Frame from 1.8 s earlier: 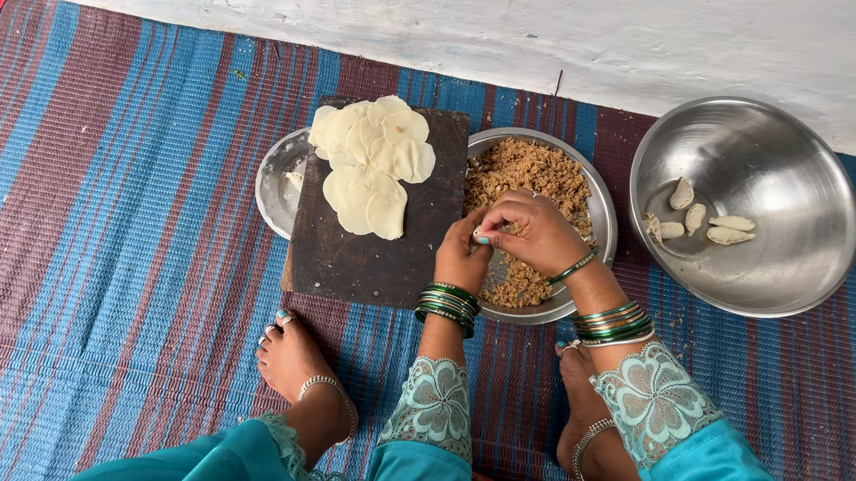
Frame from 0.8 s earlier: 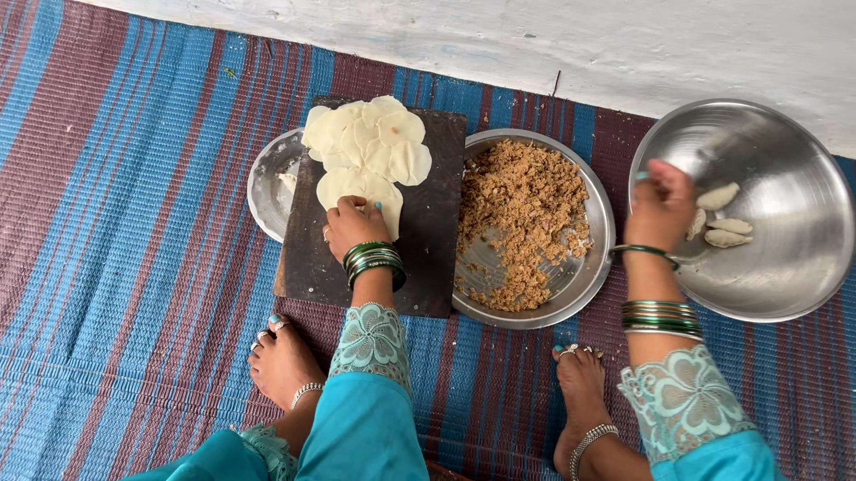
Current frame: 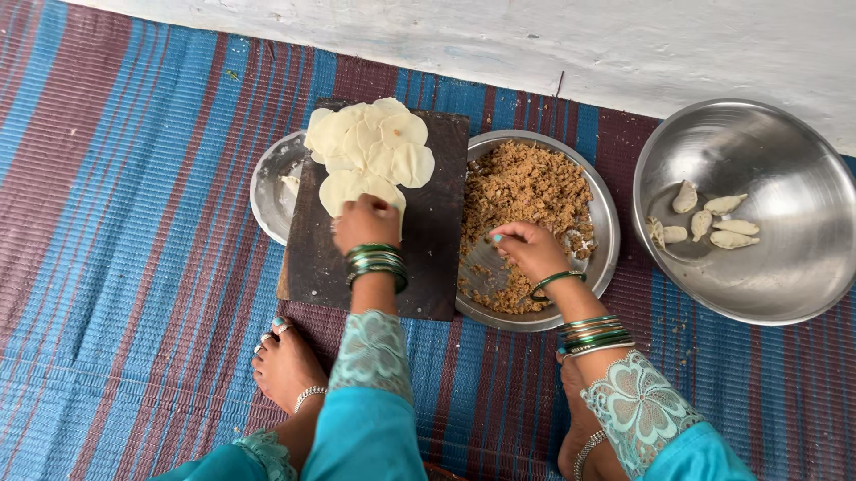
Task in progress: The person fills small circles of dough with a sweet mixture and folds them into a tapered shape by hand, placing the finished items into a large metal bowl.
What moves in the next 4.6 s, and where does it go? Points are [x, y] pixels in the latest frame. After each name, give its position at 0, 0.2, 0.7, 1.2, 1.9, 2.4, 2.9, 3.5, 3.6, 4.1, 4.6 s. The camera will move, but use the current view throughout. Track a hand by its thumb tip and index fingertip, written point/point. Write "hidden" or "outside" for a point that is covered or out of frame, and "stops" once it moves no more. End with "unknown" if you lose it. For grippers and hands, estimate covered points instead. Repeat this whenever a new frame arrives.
small dough circle (dumpling wrapper): [388, 207] [426, 209] [487, 250] [495, 252] [471, 255] [485, 253] [500, 264] [491, 270] [488, 270] [479, 263] [473, 261]
left hand: [386, 208]/[381, 207] [432, 216]/[427, 216] [482, 255]/[464, 238] [480, 248]/[480, 239] [456, 242]/[468, 236] [484, 255]/[484, 236] [502, 266]/[502, 253] [485, 263]/[489, 247] [479, 261]/[487, 250] [465, 245]/[477, 237] [469, 249]/[474, 234]
right hand: [498, 242]/[489, 236] [486, 219]/[468, 228] [493, 234]/[485, 234] [496, 233]/[488, 231] [497, 248]/[479, 244] [510, 277]/[531, 241] [524, 285]/[520, 270] [527, 283]/[520, 273] [527, 274]/[521, 265] [487, 264]/[473, 242] [527, 224]/[514, 212]

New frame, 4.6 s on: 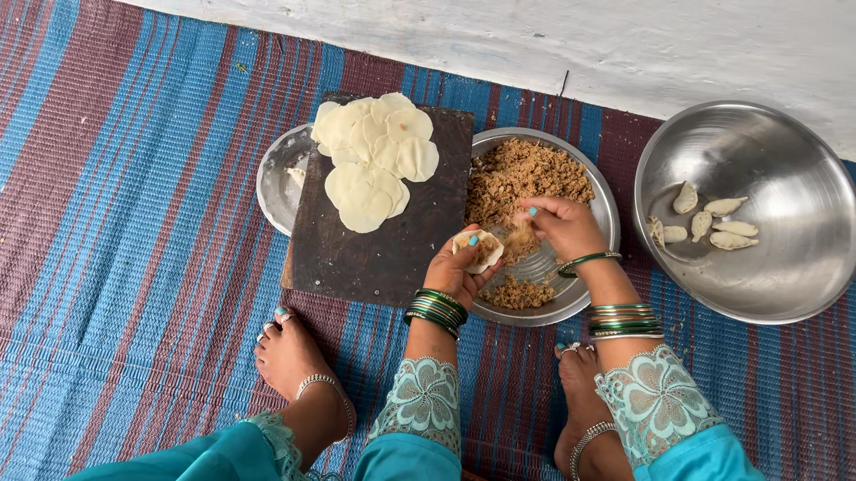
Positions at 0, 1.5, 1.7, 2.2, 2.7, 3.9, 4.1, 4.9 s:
right hand: [530, 216]/[518, 204] [499, 244]/[495, 241] [502, 248]/[484, 236] [501, 258]/[494, 242] [492, 261]/[478, 239] [486, 248]/[483, 243] [484, 257]/[479, 248] [491, 256]/[486, 250]

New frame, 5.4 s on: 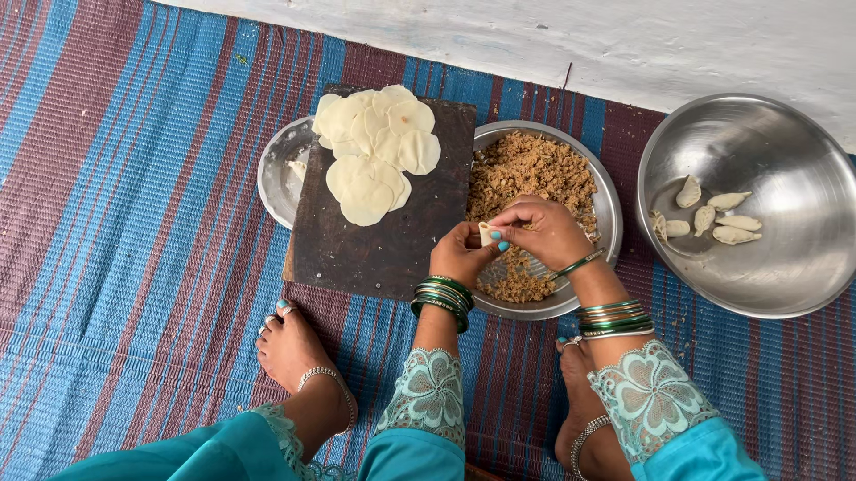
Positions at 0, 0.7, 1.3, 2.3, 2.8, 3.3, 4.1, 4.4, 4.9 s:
small dough circle (dumpling wrapper): [487, 234] [482, 237] [731, 173] [690, 220] stops
small dough circle (dumpling wrapper): hidden hidden [365, 203] [365, 203] [366, 194] [369, 197] [480, 255] [478, 250] [483, 249]
left hand: [500, 244]/[489, 232] [491, 245]/[481, 226] [351, 209]/[332, 213] [354, 207]/[345, 208] [377, 206]/[346, 192] [359, 209]/[352, 200] [465, 244]/[467, 233] [454, 236]/[470, 227] [465, 225]/[479, 219]
right hand: [496, 234]/[493, 227] [488, 234]/[485, 228] [725, 179]/[740, 170] [502, 271]/[495, 251] [498, 270]/[494, 253] [495, 269]/[497, 255] [534, 226]/[527, 211] [503, 232]/[488, 216] [486, 240]/[484, 235]

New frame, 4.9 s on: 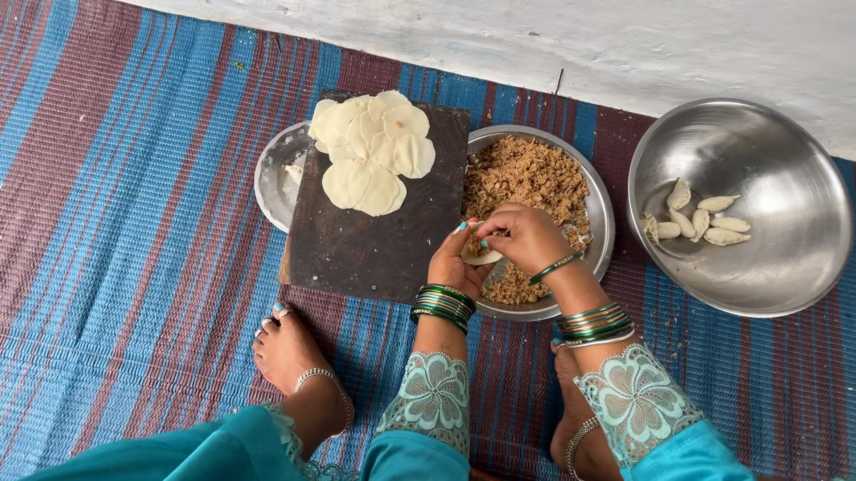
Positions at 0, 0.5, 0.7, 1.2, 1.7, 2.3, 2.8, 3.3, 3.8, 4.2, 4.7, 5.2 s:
small dough circle (dumpling wrapper): [480, 250] [471, 240] [469, 238] [472, 241] [469, 238] [469, 239] [471, 240] [468, 236] [471, 245] stops
left hand: [462, 226]/[476, 220] [471, 237]/[470, 219] [469, 237]/[470, 217] [473, 235]/[475, 226] [472, 231]/[477, 228] [474, 236]/[472, 227] [471, 236]/[470, 222] [455, 219]/[477, 222] [444, 212]/[470, 219] [435, 209]/[462, 214] [448, 211]/[470, 219] [438, 212]/[468, 222]
right hand: [483, 241]/[481, 235] [534, 215]/[538, 215] [515, 239]/[511, 226] [501, 242]/[495, 232] [496, 236]/[490, 233] [492, 233]/[488, 212] [491, 232]/[489, 227] [492, 233]/[488, 227] [493, 241]/[490, 237] [490, 247]/[480, 235] [491, 248]/[491, 243] [489, 248]/[485, 241]

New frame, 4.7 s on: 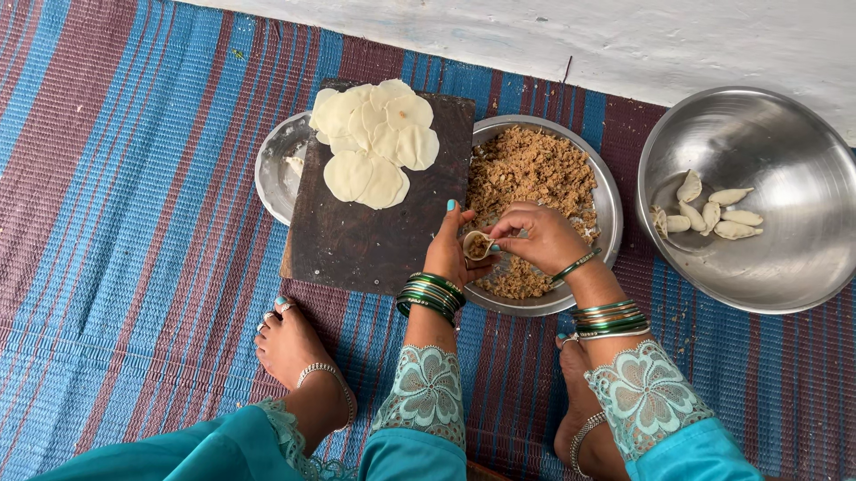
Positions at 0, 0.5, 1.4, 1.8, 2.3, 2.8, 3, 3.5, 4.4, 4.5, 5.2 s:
small dough circle (dumpling wrapper): [476, 246] [472, 240] [473, 243] [475, 245] [472, 243] [489, 229] [485, 231] [487, 232] [707, 195] stops
left hand: [451, 205]/[473, 213] [440, 206]/[471, 216] [439, 207]/[469, 220] [449, 208]/[477, 220] [442, 207]/[470, 219] [502, 238]/[496, 222] [495, 236]/[486, 224] [495, 244]/[499, 212] [345, 172]/[334, 180] [345, 177]/[334, 182] [338, 165]/[329, 157]
right hand: [494, 244]/[494, 239] [492, 243]/[488, 236] [485, 243]/[485, 238] [488, 247]/[487, 243] [479, 248]/[484, 245] [495, 224]/[492, 220] [490, 230]/[491, 225] [488, 232]/[491, 227] [641, 183]/[653, 173] [623, 182]/[632, 174] [532, 221]/[524, 218]

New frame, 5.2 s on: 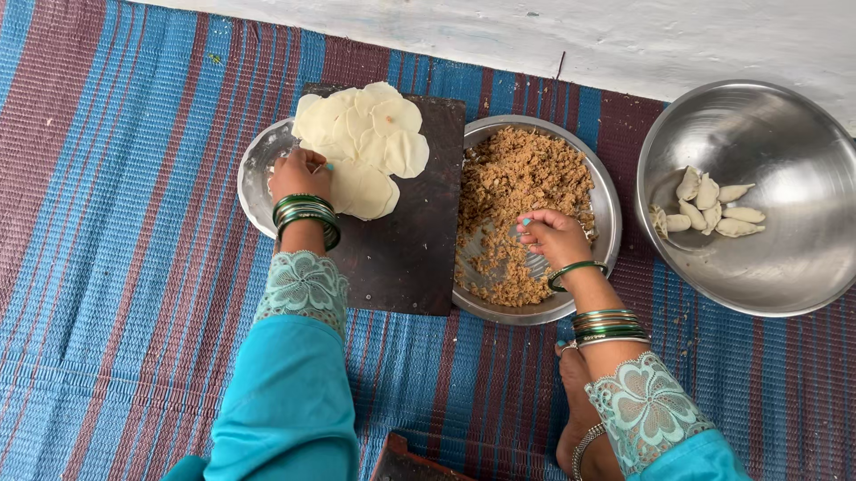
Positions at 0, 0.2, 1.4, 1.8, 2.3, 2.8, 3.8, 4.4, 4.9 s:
small dough circle (dumpling wrapper): [342, 183] [342, 183] [342, 183] [342, 183] [342, 183] [342, 183] [353, 190] [458, 247] [479, 240]
left hand: [326, 170]/[316, 162] [329, 170]/[321, 158] [330, 168]/[335, 157] [333, 173]/[330, 167] [330, 166]/[333, 161] [327, 169]/[332, 158] [344, 185]/[339, 168] [426, 231]/[444, 226] [461, 237]/[470, 206]
right hand: [527, 224]/[519, 221] [528, 224]/[519, 221] [517, 227]/[512, 225] [521, 225]/[513, 224] [521, 226]/[513, 225] [412, 216]/[408, 208] [364, 177]/[360, 174] [490, 183]/[482, 186] [529, 239]/[530, 235]

